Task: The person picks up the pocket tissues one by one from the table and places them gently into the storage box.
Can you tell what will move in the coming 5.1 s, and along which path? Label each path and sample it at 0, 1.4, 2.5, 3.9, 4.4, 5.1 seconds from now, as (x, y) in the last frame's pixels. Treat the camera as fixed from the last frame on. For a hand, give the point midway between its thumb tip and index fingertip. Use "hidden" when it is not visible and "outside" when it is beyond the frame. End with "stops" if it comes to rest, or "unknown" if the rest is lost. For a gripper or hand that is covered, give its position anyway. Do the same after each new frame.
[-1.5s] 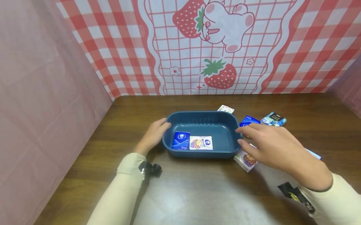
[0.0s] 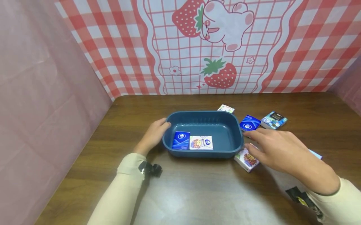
right hand: (247, 141) (246, 148) (242, 154) (243, 158) (243, 157) (244, 155)

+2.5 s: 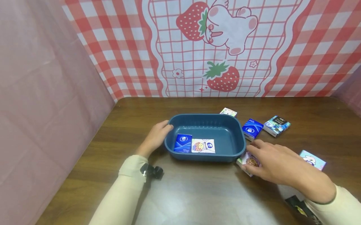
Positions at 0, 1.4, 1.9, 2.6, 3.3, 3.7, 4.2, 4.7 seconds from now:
white and purple cartoon tissue pack: (250, 161) (250, 161) (250, 161) (251, 160) (252, 159) (253, 158) (254, 156) (255, 155)
right hand: (244, 158) (245, 162) (245, 160) (246, 159) (248, 156) (248, 155) (249, 153) (249, 152)

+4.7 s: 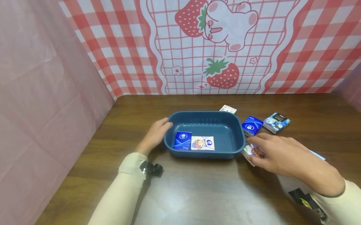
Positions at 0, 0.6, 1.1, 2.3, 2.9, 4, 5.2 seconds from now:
white and purple cartoon tissue pack: (254, 153) (258, 150) (260, 148) (259, 143) (260, 141) (249, 137) (239, 134)
right hand: (249, 149) (251, 147) (253, 143) (253, 138) (255, 135) (245, 131) (235, 131)

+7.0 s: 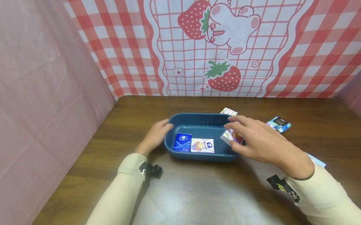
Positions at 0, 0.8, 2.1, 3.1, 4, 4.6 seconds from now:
white and purple cartoon tissue pack: (234, 136) (231, 137) (229, 142) (228, 143) (227, 144) (225, 143)
right hand: (230, 136) (228, 138) (226, 144) stops

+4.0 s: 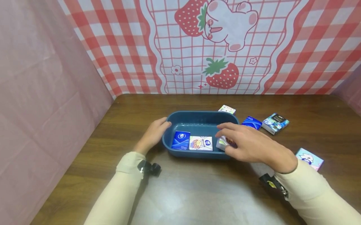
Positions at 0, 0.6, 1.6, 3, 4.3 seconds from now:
right hand: (222, 143) (222, 143) (224, 137) (237, 128) (245, 124)

